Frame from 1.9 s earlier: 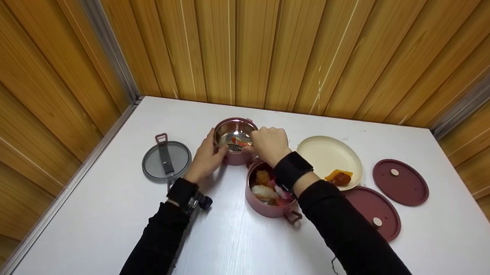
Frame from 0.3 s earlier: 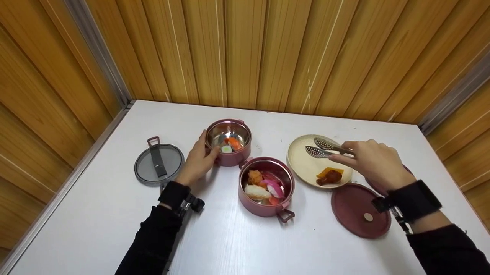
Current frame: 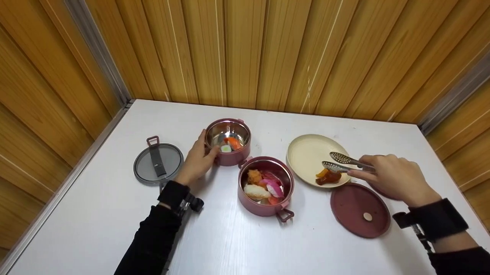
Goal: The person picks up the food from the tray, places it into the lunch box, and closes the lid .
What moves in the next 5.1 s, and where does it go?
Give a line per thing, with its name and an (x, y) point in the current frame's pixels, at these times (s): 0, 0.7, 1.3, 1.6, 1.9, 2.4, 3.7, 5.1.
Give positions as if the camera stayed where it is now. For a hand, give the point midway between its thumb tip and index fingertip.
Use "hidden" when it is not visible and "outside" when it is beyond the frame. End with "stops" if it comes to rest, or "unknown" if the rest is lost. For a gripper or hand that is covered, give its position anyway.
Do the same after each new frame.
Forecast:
metal tongs: (352, 164) (355, 177) (352, 170) (352, 169) (351, 173) (350, 177) (345, 177) (337, 160)
brown chicken wing: (329, 178) (326, 179) (322, 169) (323, 175) (323, 175) (323, 175) (321, 173) (314, 156)
right hand: (356, 174) (361, 184) (357, 178) (357, 177) (356, 179) (359, 183) (352, 181) (344, 168)

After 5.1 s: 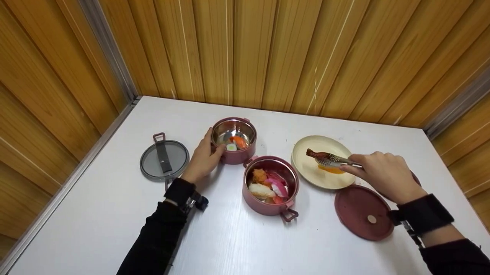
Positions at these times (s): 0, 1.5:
metal tongs: (343, 162) (280, 130)
brown chicken wing: (320, 157) (258, 126)
right hand: (350, 170) (287, 138)

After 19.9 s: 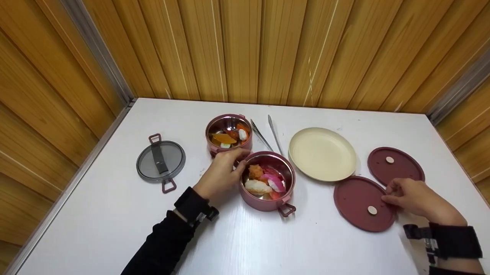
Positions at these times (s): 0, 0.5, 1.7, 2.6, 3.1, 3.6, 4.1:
maroon lid with white valve: (365, 203) (366, 205) (373, 192) (330, 171) (301, 167) (285, 168) (283, 179)
pink lunch box bowl with latches: (267, 181) (267, 181) (278, 184) (282, 192) stops
left hand: (254, 160) (253, 160) (262, 172) (288, 178) (286, 175) (274, 172) (270, 180)
right hand: (390, 200) (395, 200) (402, 189) (359, 165) (326, 160) (311, 159) (307, 183)

